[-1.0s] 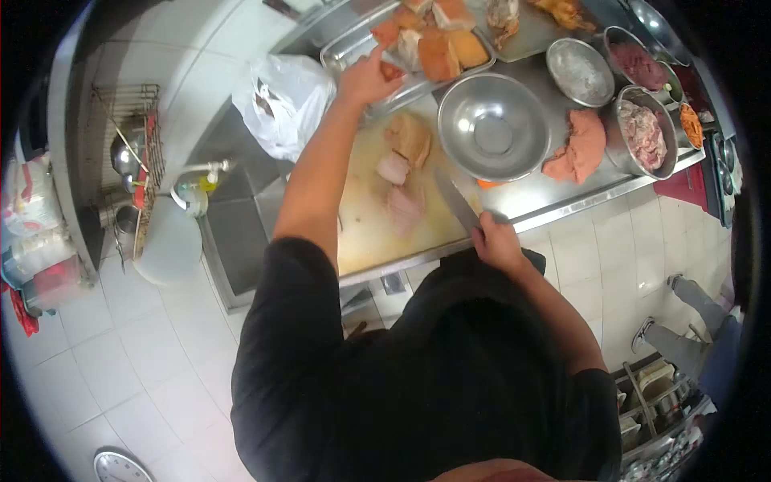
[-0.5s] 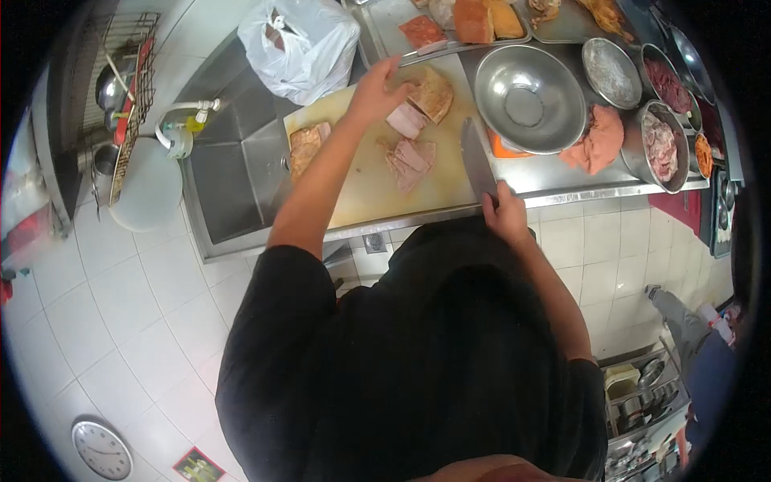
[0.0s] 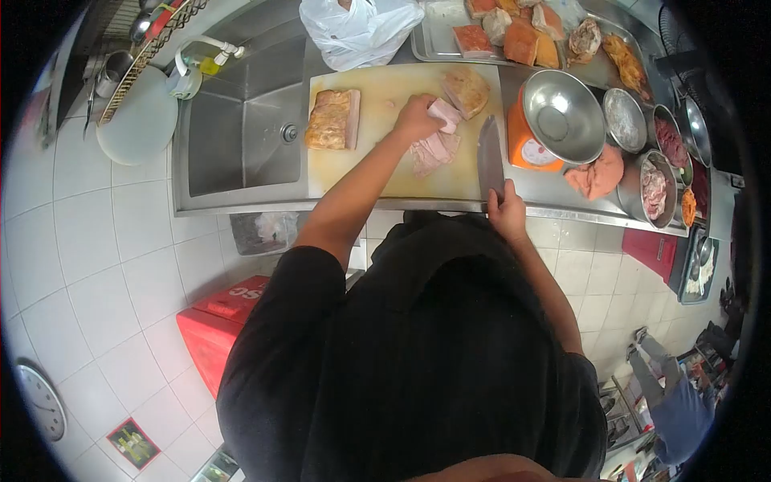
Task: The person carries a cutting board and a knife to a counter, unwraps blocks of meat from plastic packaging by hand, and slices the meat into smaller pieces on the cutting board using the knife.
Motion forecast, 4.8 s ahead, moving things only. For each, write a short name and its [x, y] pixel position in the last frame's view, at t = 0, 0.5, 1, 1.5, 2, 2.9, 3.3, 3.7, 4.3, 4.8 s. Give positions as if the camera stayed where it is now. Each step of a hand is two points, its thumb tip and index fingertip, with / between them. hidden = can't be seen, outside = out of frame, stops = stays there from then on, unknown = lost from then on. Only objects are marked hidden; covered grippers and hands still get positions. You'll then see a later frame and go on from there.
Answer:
large kitchen knife: [492, 163] [490, 165] [492, 163] [493, 164] [435, 181] [436, 132] [436, 157] [418, 165] [420, 150] [429, 145]
small pork block with browned skin: [445, 114] [454, 121] [416, 108] [421, 117] [377, 122] [326, 146] [378, 167] [375, 168] [386, 156] [402, 144]
pile of thin pink meat slices: [435, 151] [435, 151] [435, 151] [435, 151] [435, 151] [456, 118] [454, 124] stops
left hand: [441, 121]/[434, 101] [446, 124]/[444, 111] [410, 103]/[405, 87] [419, 122]/[419, 102] [385, 129]/[375, 112] [338, 144]/[330, 135] [383, 173]/[385, 153] [378, 179]/[370, 152] [386, 161]/[376, 142] [403, 135]/[395, 125]
right hand: [490, 192]/[501, 189] [492, 193]/[502, 190] [492, 193]/[503, 190] [491, 190]/[503, 186] [462, 201]/[466, 193] [444, 142]/[447, 137] [447, 176]/[455, 176] [433, 189]/[442, 185] [433, 168]/[441, 164] [448, 166]/[454, 160]

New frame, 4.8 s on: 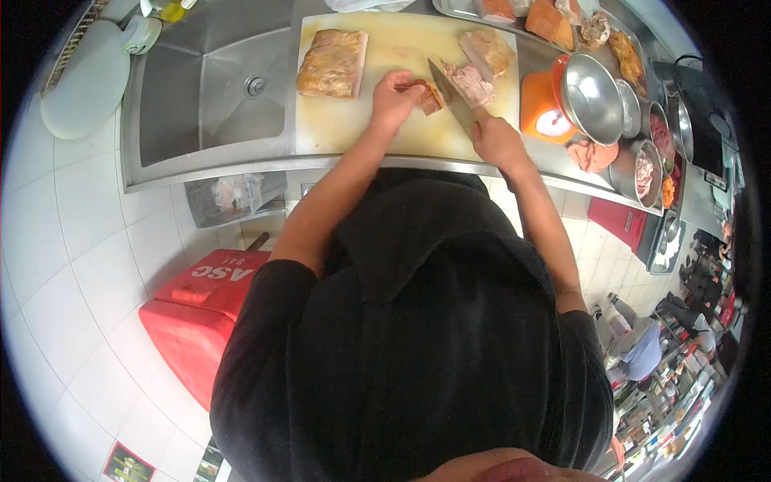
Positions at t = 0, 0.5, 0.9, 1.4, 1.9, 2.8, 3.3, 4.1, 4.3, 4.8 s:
large kitchen knife: [455, 101] [461, 94] [451, 92] [445, 87] [441, 85] [457, 112] [454, 116] [448, 118] [445, 112] [430, 104]
small pork block with browned skin: [425, 96] [430, 98] [432, 99] [431, 98] [432, 96] [422, 106] [412, 114] [397, 119] stops
left hand: [421, 87]/[410, 75] [428, 85]/[422, 79] [429, 84]/[423, 80] [430, 88]/[422, 81] [432, 88]/[423, 79] [419, 102]/[409, 89] [406, 114]/[396, 96] [393, 127]/[382, 108] [394, 127]/[384, 107] [396, 125]/[391, 110]
right hand: [476, 126]/[479, 121] [483, 133]/[484, 123] [473, 129]/[477, 125] [472, 129]/[472, 117] [469, 123]/[469, 113] [480, 142]/[480, 138] [476, 147]/[477, 143] [468, 156]/[471, 147] [463, 151]/[468, 139] [446, 143]/[450, 133]

